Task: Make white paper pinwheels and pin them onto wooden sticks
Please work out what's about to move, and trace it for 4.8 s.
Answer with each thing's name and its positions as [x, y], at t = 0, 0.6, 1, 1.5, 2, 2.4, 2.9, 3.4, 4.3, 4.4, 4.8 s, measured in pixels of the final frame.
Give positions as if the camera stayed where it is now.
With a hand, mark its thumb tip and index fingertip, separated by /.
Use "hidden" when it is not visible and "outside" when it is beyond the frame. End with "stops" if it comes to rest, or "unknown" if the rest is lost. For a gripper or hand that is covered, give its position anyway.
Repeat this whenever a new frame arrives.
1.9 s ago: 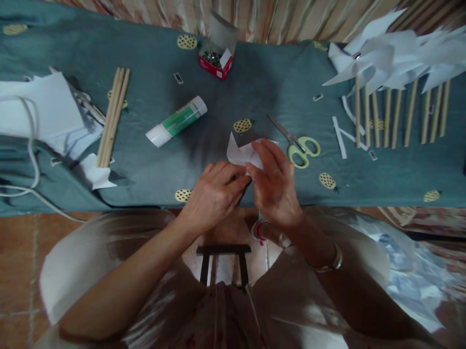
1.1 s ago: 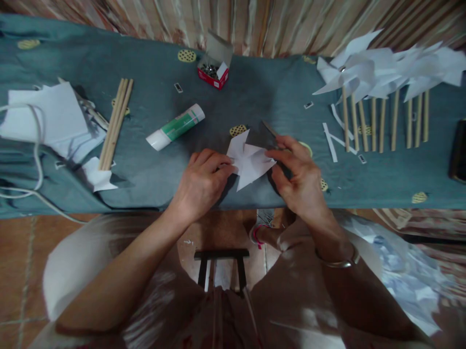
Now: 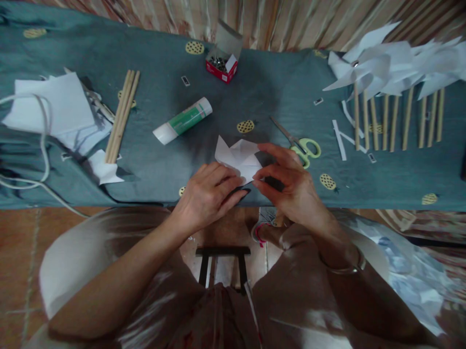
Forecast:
white paper pinwheel without a stick: [239, 162] [241, 164] [247, 157] [248, 155] [242, 150] stops
green and white glue stick: [185, 119] [185, 119] [185, 119] [185, 119] [187, 119] [251, 150] [250, 156] [248, 160] [280, 139] [280, 138] [264, 143]
white glue stick cap: [164, 134] [164, 134] [164, 134] [164, 134] [169, 133] [213, 171] [214, 172] [213, 174] [193, 155] [191, 151] [191, 151]
left hand: [244, 192]/[243, 183] [214, 167]/[223, 159] [235, 174]/[239, 171] [222, 162]/[226, 155] [181, 133]/[176, 123] [242, 170]/[244, 171] [248, 172]/[245, 175] [245, 176]/[243, 174] [210, 159]/[210, 141] [216, 161]/[212, 134] [252, 164]/[237, 142]
right hand: [256, 180]/[255, 183] [260, 174]/[258, 176] [267, 164]/[261, 160] [265, 153]/[259, 148] [253, 142]/[247, 136] [242, 160]/[233, 148] [282, 133]/[262, 128] [280, 141]/[263, 144] [323, 114]/[300, 128] [322, 114]/[299, 128] [305, 119]/[281, 127]

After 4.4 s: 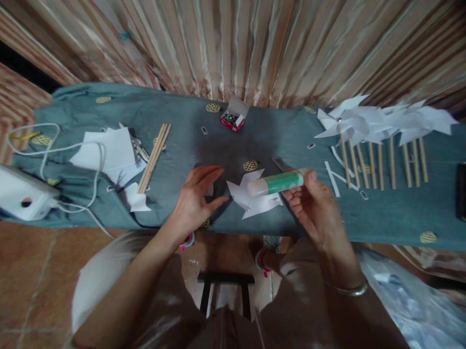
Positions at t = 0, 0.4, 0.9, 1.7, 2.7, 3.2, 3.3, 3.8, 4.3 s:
green and white glue stick: [279, 182] [266, 188] [271, 191] [277, 194] [269, 186] [267, 185] [265, 184] [265, 182] [269, 188]
left hand: [227, 196]/[225, 174] [256, 205]/[245, 185] [259, 205]/[250, 192] [264, 210]/[257, 194] [244, 211]/[251, 205] [244, 210]/[250, 205] stops
right hand: [308, 171]/[293, 177] [294, 178]/[278, 177] [303, 181]/[283, 180] [290, 186]/[272, 185] [254, 194]/[260, 187] [249, 192]/[260, 185] [249, 194]/[257, 186] [248, 192]/[259, 189] [254, 197]/[257, 190]

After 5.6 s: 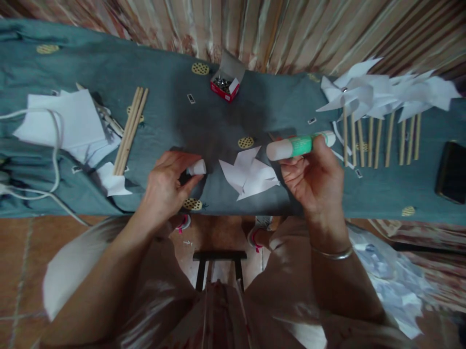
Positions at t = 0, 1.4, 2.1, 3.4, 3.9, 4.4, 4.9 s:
green and white glue stick: [300, 146] [261, 155] [250, 162] [194, 136] stops
white glue stick cap: [197, 168] [222, 175] [219, 177] [177, 152] stops
left hand: [203, 175]/[205, 164] [233, 186]/[228, 166] [227, 186]/[226, 170] [228, 190]/[239, 179] [245, 197]/[249, 192] [248, 194]/[251, 186] [244, 193]/[251, 189]
right hand: [312, 137]/[282, 142] [265, 154]/[257, 153] [243, 161]/[245, 165] [281, 181]/[269, 177] [271, 193]/[264, 187] [258, 189]/[254, 192] [261, 184]/[259, 183]

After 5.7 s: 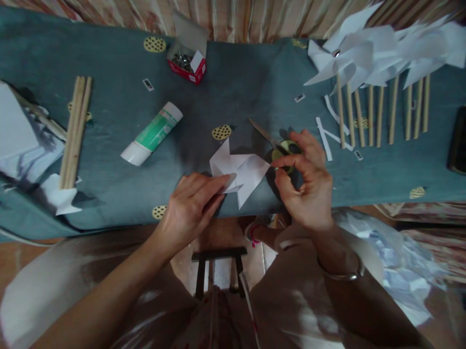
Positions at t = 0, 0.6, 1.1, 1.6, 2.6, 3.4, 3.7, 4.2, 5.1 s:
white paper pinwheel without a stick: [237, 172] [225, 176] [222, 178] [221, 177] [221, 176] [220, 176] [218, 177] [220, 178] [228, 174]
left hand: [223, 195]/[232, 180] [218, 203]/[230, 188] [227, 206]/[232, 199] [227, 209]/[232, 203] [226, 209]/[229, 203] [225, 211]/[229, 206] [221, 210]/[224, 199] [202, 189]/[211, 184] [221, 190]/[222, 185]
right hand: [280, 172]/[273, 168] [260, 185]/[253, 186] [243, 189]/[238, 193] [237, 183]/[233, 192] [235, 181]/[229, 185] [231, 183]/[227, 184] [230, 189]/[218, 185] [243, 191]/[220, 182] [241, 191]/[232, 188]

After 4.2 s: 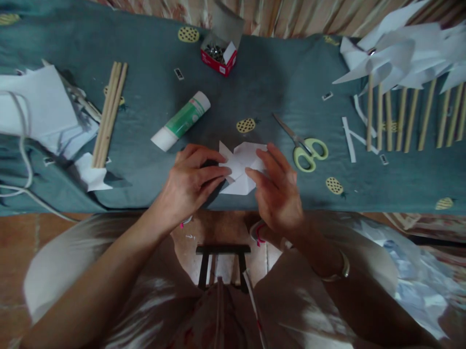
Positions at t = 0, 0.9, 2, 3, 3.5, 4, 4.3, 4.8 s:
white paper pinwheel without a stick: [243, 169] [251, 165] [252, 164] [251, 165] [249, 164] [251, 161] [257, 163] [256, 164]
left hand: [226, 178]/[233, 174] [243, 181]/[244, 176] [245, 178]/[247, 179] [245, 180]/[246, 178] [226, 155]/[239, 146] [233, 160]/[241, 165] [245, 179]/[250, 177] [245, 179]/[249, 176]
right hand: [264, 184]/[243, 172] [262, 184]/[254, 179] [263, 182]/[253, 177] [257, 178]/[243, 174] [259, 179]/[241, 174] [268, 176]/[254, 166] [280, 169]/[269, 155] [266, 178]/[260, 180]

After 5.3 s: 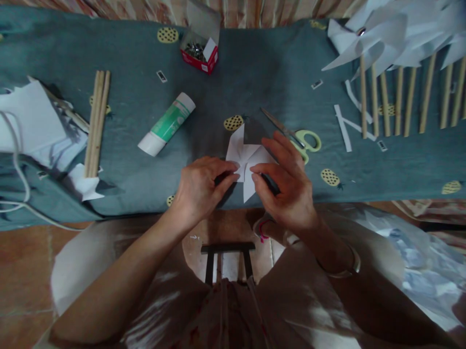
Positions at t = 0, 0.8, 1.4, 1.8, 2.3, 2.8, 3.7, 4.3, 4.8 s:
white paper pinwheel without a stick: [244, 162] [244, 162] [243, 162] [242, 163] [242, 164] [245, 163] [231, 152] [215, 149] [212, 150]
left hand: [236, 174]/[238, 172] [234, 175]/[239, 170] [235, 176]/[241, 173] [224, 174]/[227, 169] [239, 171]/[230, 152] [238, 169]/[232, 140] [229, 160]/[224, 146] [220, 157]/[214, 150] [216, 158]/[213, 154]
right hand: [258, 177]/[247, 174] [260, 175]/[245, 169] [250, 178]/[233, 167] [250, 179]/[230, 166] [252, 176]/[237, 168] [267, 159]/[266, 144] [249, 155]/[272, 118] [231, 149]/[250, 117] [218, 156]/[236, 122]

